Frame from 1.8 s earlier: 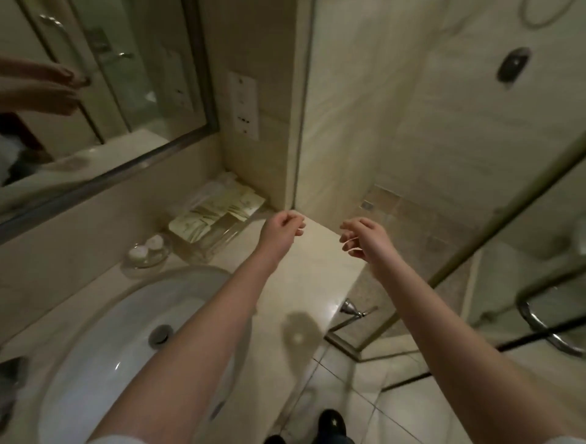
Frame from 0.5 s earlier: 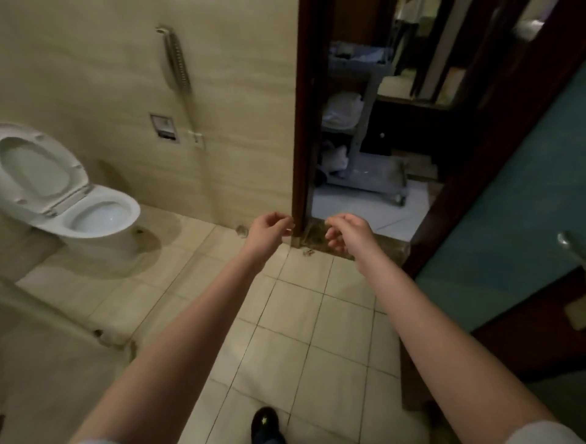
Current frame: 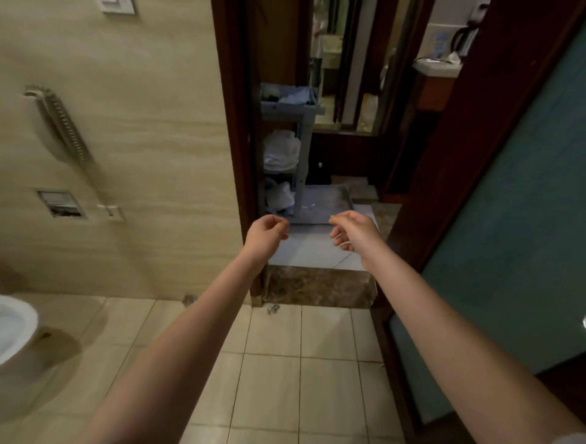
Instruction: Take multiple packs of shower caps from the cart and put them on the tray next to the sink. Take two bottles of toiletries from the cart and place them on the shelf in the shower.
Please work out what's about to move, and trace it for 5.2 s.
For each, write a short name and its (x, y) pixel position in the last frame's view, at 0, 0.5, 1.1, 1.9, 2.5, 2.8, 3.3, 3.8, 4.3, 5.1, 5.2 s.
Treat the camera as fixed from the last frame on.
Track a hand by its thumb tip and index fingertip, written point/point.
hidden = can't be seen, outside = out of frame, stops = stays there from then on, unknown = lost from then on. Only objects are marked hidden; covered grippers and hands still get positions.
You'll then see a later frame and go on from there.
small dark bottle with white label: hidden hidden hidden (290, 93) (286, 109) (284, 111) (290, 86) (289, 89) (277, 92) (269, 87) (273, 87)
left hand: (286, 221)/(289, 226) (314, 138)/(316, 142) (297, 93)/(301, 93) (277, 90)/(276, 91) (281, 97)/(280, 97) (279, 95)/(280, 95) (285, 89)/(287, 91) (289, 90)/(290, 92) (280, 91)/(281, 91) (272, 86)/(272, 84) (276, 86)/(276, 85)
right hand: (332, 216)/(332, 223) (342, 138)/(342, 142) (316, 95)/(316, 96) (295, 88)/(296, 89) (288, 107)/(281, 106) (285, 109)/(279, 108) (292, 83)/(290, 82) (289, 84)/(287, 82) (286, 88)/(283, 87) (280, 86)/(283, 87) (284, 83)/(287, 85)

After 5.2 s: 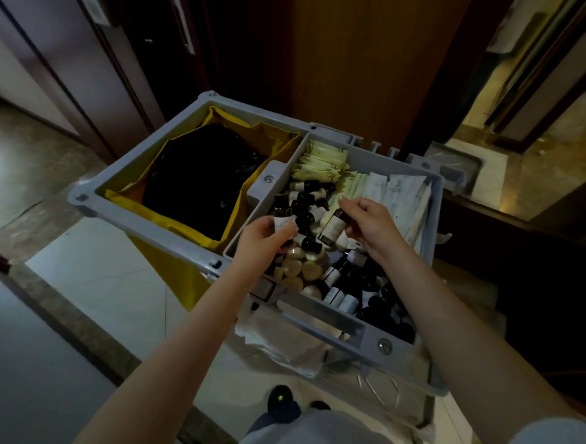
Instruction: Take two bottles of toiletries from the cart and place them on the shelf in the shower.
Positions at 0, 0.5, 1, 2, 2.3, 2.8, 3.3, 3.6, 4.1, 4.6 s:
small dark bottle with white label: (284, 222) (343, 236) (275, 236) hidden hidden hidden hidden hidden hidden hidden
small dark bottle with grey-beige label: (334, 228) (361, 243) (323, 240) hidden hidden hidden hidden hidden hidden hidden
left hand: (293, 222)/(295, 224) (351, 242)/(356, 242) (288, 241)/(290, 239) unknown
right hand: (337, 199)/(344, 212) (352, 211)/(372, 222) (306, 208)/(315, 216) unknown

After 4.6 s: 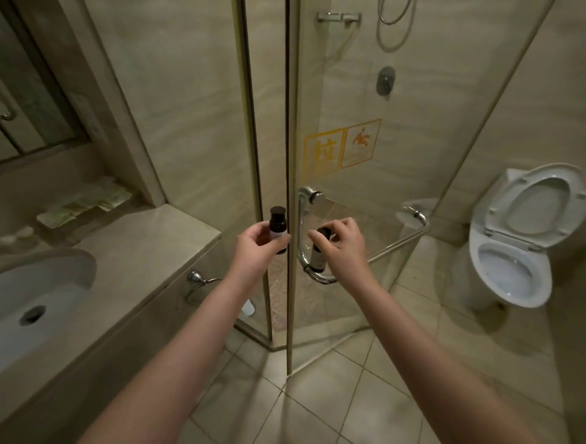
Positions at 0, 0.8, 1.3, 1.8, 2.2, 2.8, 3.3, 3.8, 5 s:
small dark bottle with white label: (278, 231) (291, 225) (374, 293) (457, 314) (404, 264) (346, 175) (362, 122) (352, 67) outside
small dark bottle with grey-beige label: (320, 251) (308, 290) (361, 346) (472, 423) (440, 328) (374, 192) (381, 126) (370, 63) outside
glass shower door with chrome handle: (374, 212) (389, 221) (429, 246) (497, 265) (527, 267) stops
left hand: (290, 234)/(286, 223) (300, 233)/(306, 225) (377, 309)/(388, 296) (467, 330)/(475, 314) (412, 274)/(417, 263) (352, 182)/(350, 176) (365, 128)/(364, 123) (355, 70)/(351, 68) outside
right hand: (308, 231)/(315, 235) (304, 271)/(313, 276) (359, 322)/(367, 319) (475, 390)/(480, 397) (436, 304)/(440, 313) (369, 184)/(374, 188) (375, 123)/(380, 124) (365, 61)/(369, 62) outside

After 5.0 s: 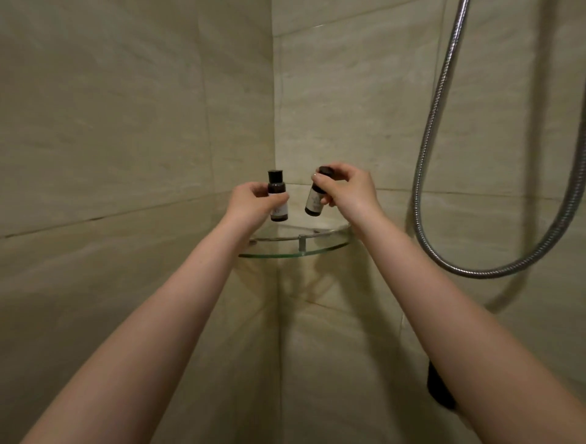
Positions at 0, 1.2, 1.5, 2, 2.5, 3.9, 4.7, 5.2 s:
small dark bottle with white label: (277, 196) (280, 216) (281, 217) (282, 218) (282, 218) hidden hidden hidden
small dark bottle with grey-beige label: (318, 191) (298, 214) (294, 215) (295, 215) (295, 215) hidden hidden hidden
left hand: (288, 191)/(281, 186) (283, 228)/(279, 215) (282, 228)/(281, 218) (283, 217)/(273, 211) (285, 188)/(289, 191) unknown
right hand: (315, 174)/(318, 168) (300, 219)/(300, 212) (297, 221)/(298, 211) (298, 213)/(301, 202) (322, 188)/(322, 189) unknown

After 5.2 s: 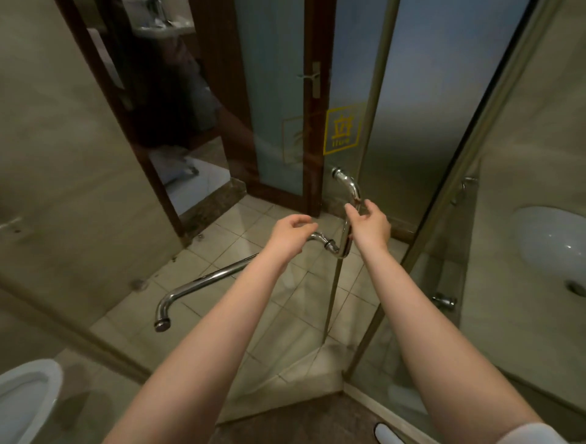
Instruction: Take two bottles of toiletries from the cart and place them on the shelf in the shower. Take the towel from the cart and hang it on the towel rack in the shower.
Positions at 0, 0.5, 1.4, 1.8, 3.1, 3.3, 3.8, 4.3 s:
glass shower door with chrome handle: (252, 224) (244, 230) (186, 203) (141, 206) hidden hidden hidden hidden
left hand: (316, 222)/(314, 217) (321, 206)/(322, 200) (234, 156)/(234, 154) (184, 151)/(186, 147) (191, 88)/(194, 87) (176, 77)/(179, 77) (141, 72)/(143, 74) (97, 86)/(97, 88)
right hand: (346, 201)/(364, 198) (338, 186)/(343, 185) (231, 136)/(231, 136) (178, 133)/(180, 134) (199, 81)/(199, 83) (183, 73)/(183, 76) (148, 67)/(150, 70) (107, 82)/(107, 85)

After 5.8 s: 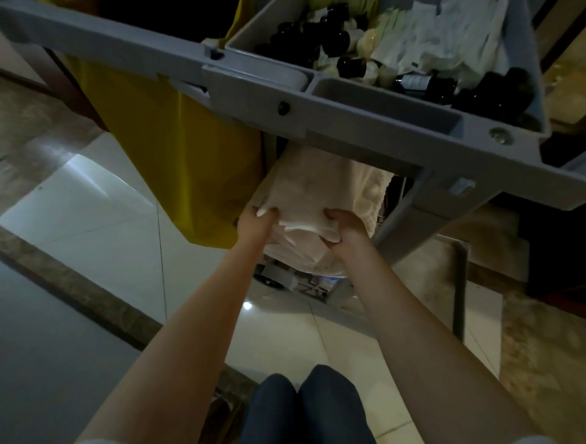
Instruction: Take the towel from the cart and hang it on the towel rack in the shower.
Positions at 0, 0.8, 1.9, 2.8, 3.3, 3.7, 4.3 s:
white towel with blue logo: (307, 192) (305, 196) (291, 240) (283, 237) (304, 244) (295, 289) outside
left hand: (276, 211)/(266, 210) (274, 215)/(264, 218) (273, 222)/(263, 230) (265, 216)/(272, 207) (289, 212)/(272, 205) (263, 253)/(240, 240) unknown
right hand: (322, 213)/(329, 210) (316, 186)/(314, 185) (306, 217)/(318, 233) (292, 203)/(294, 209) (324, 187)/(327, 191) (325, 208)/(319, 193) outside/(152, 435)

